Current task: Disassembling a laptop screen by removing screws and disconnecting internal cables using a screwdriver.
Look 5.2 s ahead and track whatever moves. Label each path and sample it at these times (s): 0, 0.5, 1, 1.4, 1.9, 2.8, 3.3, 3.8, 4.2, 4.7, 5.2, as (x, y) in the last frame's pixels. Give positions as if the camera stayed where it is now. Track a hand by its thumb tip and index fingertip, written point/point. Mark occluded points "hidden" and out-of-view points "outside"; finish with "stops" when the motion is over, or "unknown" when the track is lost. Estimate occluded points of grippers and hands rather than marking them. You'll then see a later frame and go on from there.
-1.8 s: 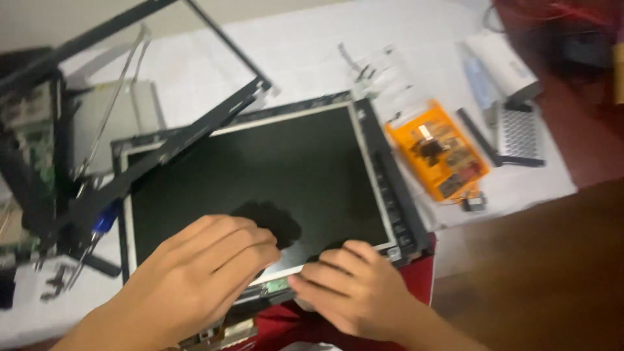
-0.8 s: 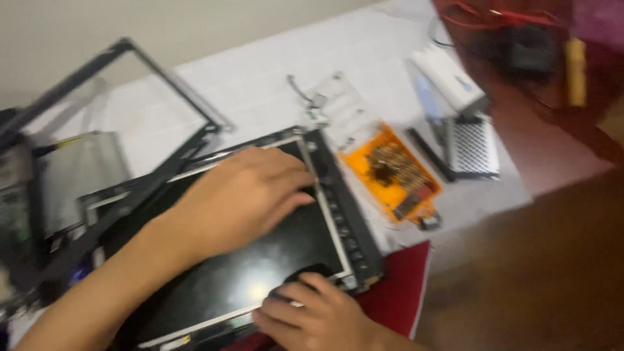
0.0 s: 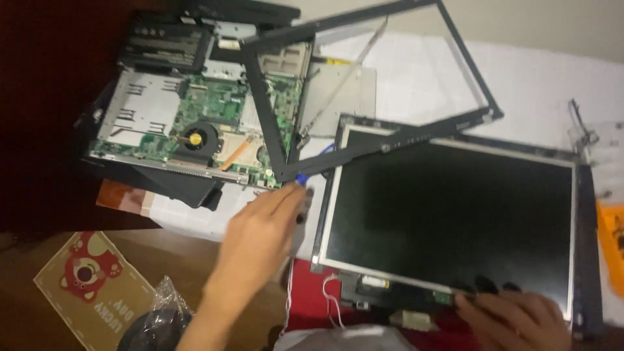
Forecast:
blue and grey screwdriver: (303, 178) (320, 174) (340, 286) (406, 265) (409, 272) (508, 344) (510, 337) (497, 324) (507, 335) (530, 341) (516, 348)
left hand: (286, 219)/(306, 190) (302, 201)/(312, 171) (389, 293)/(377, 272) (434, 282)/(441, 258) (441, 289)/(446, 263) (489, 328)/(471, 342) (492, 339)/(508, 312) (518, 345)/(515, 305) outside/(529, 327) outside/(498, 331) (504, 350)/(514, 323)
right hand: (473, 319)/(462, 301) (467, 307)/(467, 305) (471, 312)/(471, 308) (477, 307)/(471, 309) (476, 308)/(472, 310) outside/(506, 335) outside/(532, 342) (507, 346)/(525, 329) outside/(524, 330) (486, 343)/(536, 333) outside/(518, 304)

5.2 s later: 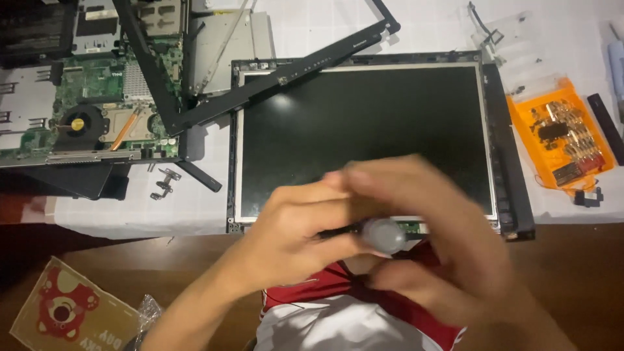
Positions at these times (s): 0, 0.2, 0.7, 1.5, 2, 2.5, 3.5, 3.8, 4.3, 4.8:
blue and grey screwdriver: (380, 234) (392, 228) (390, 219) (524, 212) (470, 228) (450, 226) (437, 185) (445, 188) (444, 196) (442, 197)
black display ribbon cable with metal connector: (331, 253) (331, 253) (331, 253) (331, 253) (342, 269) (347, 194) (330, 202) stops
left hand: (373, 241)/(384, 213) (389, 262)/(395, 222) (375, 249)/(394, 190) (349, 305)/(344, 258) (320, 270)/(330, 267) (332, 182)/(336, 171) (330, 232)/(323, 220) (324, 223)/(326, 219) (321, 224)/(325, 225) (325, 223)/(327, 217)
right hand: (372, 275)/(350, 178) (364, 244)/(368, 211) (364, 249)/(400, 201) (605, 199)/(563, 166) (543, 219)/(516, 193) (529, 207)/(509, 170) (489, 167)/(481, 153) (504, 173)/(496, 155) (491, 195)/(494, 173) (488, 195)/(499, 181)

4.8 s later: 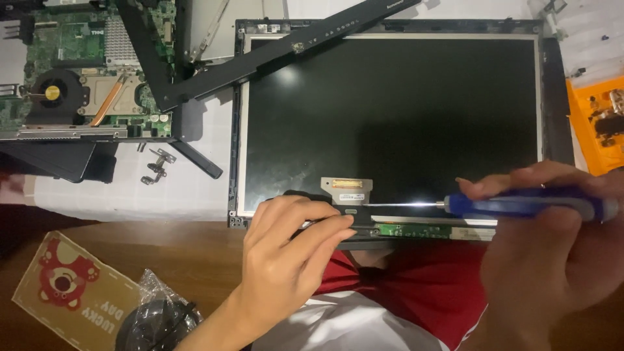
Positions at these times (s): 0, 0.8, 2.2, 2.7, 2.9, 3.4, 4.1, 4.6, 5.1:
blue and grey screwdriver: (492, 205) (489, 244) (434, 256) (414, 252) (414, 255) (406, 254) hidden hidden hidden
black display ribbon cable with metal connector: (349, 192) (343, 198) (345, 210) (349, 209) (359, 204) (344, 196) (347, 195) (345, 198) (342, 198)
left hand: (345, 227)/(347, 221) (357, 241)/(354, 240) (331, 245)/(343, 223) (330, 217)/(341, 173) (348, 197)/(360, 186) (335, 189)/(343, 184) (331, 185)/(346, 175) (337, 185)/(346, 179) (340, 185)/(345, 181)
right hand: (559, 207)/(576, 192) (504, 231)/(520, 225) (379, 247)/(415, 255) (390, 240)/(376, 228) (386, 241)/(385, 240) (374, 237)/(372, 239) (363, 240)/(373, 254) (365, 237)/(370, 250) (334, 263)/(364, 263)

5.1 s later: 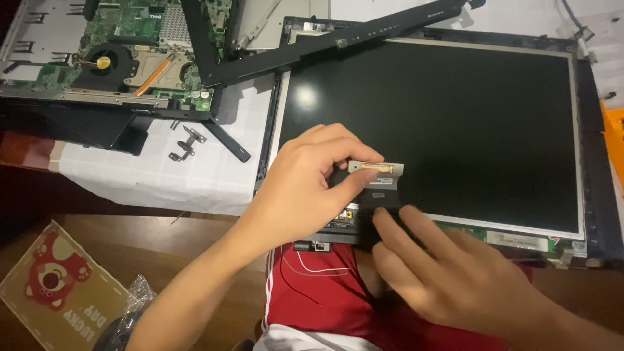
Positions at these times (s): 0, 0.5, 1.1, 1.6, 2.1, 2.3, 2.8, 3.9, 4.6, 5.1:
blue and grey screwdriver: hidden hidden hidden hidden hidden hidden hidden (566, 323) (555, 218) (507, 241)
black display ribbon cable with metal connector: (380, 180) (382, 186) (386, 185) (390, 186) (393, 184) (395, 187) (399, 261) (378, 231) stops
left hand: (376, 171)/(381, 168) (376, 179)/(386, 174) (378, 179)/(387, 175) (381, 181)/(387, 176) (380, 179)/(390, 174) (386, 181)/(401, 172) (379, 272)/(388, 260) (305, 234)/(311, 223) (346, 241)/(348, 224) (343, 250)/(346, 228)
right hand: (362, 254)/(396, 257) (362, 263)/(390, 262) (375, 262)/(372, 251) (364, 277)/(372, 294) (375, 279)/(381, 290) (367, 280)/(380, 290) (403, 307)/(412, 319) (622, 283)/(616, 287) outside/(564, 213) (610, 249)/(526, 231)

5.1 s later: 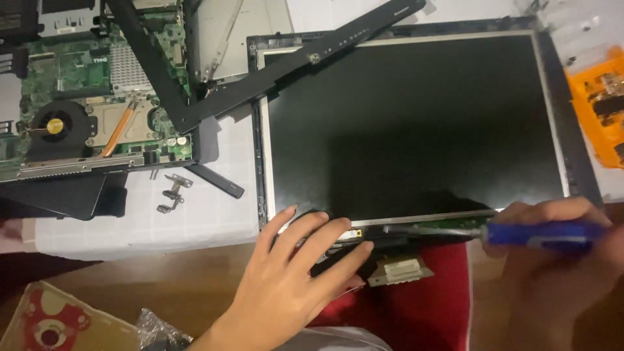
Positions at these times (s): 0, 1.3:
blue and grey screwdriver: (517, 234) (623, 220)
left hand: (363, 268)/(363, 248) (408, 181)/(416, 175)
right hand: (612, 234)/(531, 220) outside/(616, 225)

